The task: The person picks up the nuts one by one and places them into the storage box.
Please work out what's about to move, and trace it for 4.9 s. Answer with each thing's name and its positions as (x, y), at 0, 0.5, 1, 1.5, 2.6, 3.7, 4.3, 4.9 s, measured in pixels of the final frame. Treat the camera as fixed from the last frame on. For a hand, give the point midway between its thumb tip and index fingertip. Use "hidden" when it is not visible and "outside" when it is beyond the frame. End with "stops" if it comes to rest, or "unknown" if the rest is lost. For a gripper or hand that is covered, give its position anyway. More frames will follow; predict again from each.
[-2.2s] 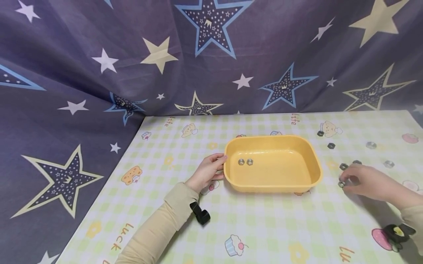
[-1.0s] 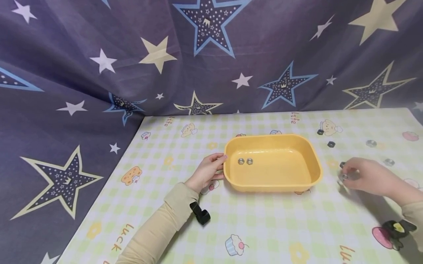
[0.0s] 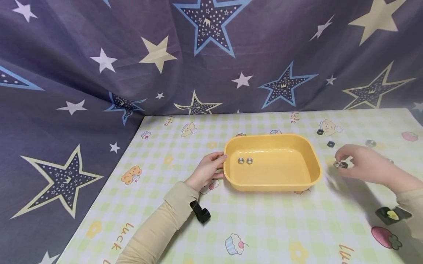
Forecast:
silver hex nut: (338, 164) (329, 160) (317, 154) (296, 145) (268, 137) (242, 151) (240, 160) (239, 165)
right hand: (329, 166) (321, 162) (309, 154) (290, 145) (264, 138) (238, 152) (235, 162) (236, 165)

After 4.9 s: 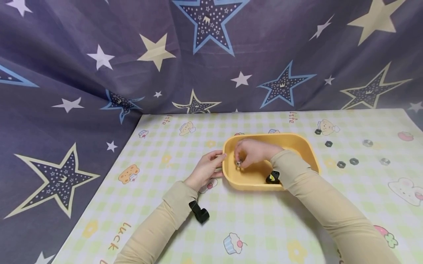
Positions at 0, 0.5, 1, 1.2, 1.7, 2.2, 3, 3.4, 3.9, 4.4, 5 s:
right hand: (235, 165) (234, 167) (234, 169) (234, 169) (234, 169) (232, 167) (232, 154) (239, 149) (261, 147) (283, 146) (318, 149)

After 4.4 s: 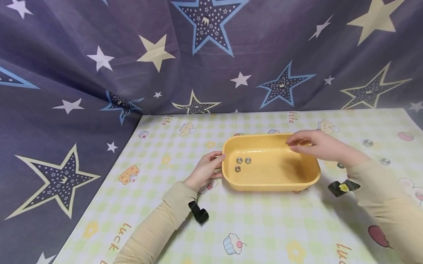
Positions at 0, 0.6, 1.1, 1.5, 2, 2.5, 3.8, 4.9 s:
right hand: (283, 146) (318, 149) (338, 155) (345, 157) (346, 163) (346, 163) (347, 162) (347, 160)

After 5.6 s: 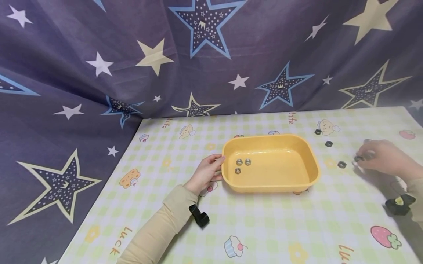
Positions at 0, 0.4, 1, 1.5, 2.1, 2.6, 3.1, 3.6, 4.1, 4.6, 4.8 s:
black hex nut: (358, 158) (359, 157) (360, 155) (354, 151) (341, 144) (335, 140) (317, 132) (296, 128) (281, 127) (265, 130) (261, 132)
right hand: (350, 159) (350, 158) (351, 157) (346, 152) (334, 146) (326, 141) (309, 134) (289, 129) (275, 128) (259, 131) (256, 133)

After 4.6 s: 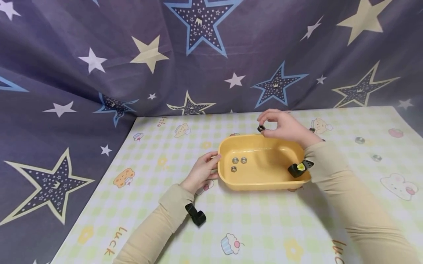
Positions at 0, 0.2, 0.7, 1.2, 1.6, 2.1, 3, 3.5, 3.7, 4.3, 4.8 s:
black hex nut: (261, 128) (258, 131) (248, 136) (241, 152) (239, 156) (240, 162) (242, 167) stops
right hand: (255, 129) (253, 131) (242, 137) (236, 153) (235, 157) (236, 164) (237, 167) (237, 169) (237, 169) (238, 169) (234, 167)

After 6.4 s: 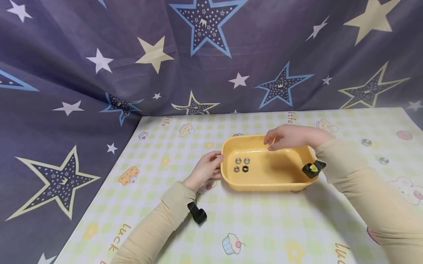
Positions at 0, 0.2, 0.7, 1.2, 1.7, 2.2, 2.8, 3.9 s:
right hand: (260, 147) (268, 147) (288, 147) (311, 149) (325, 157) (332, 164) stops

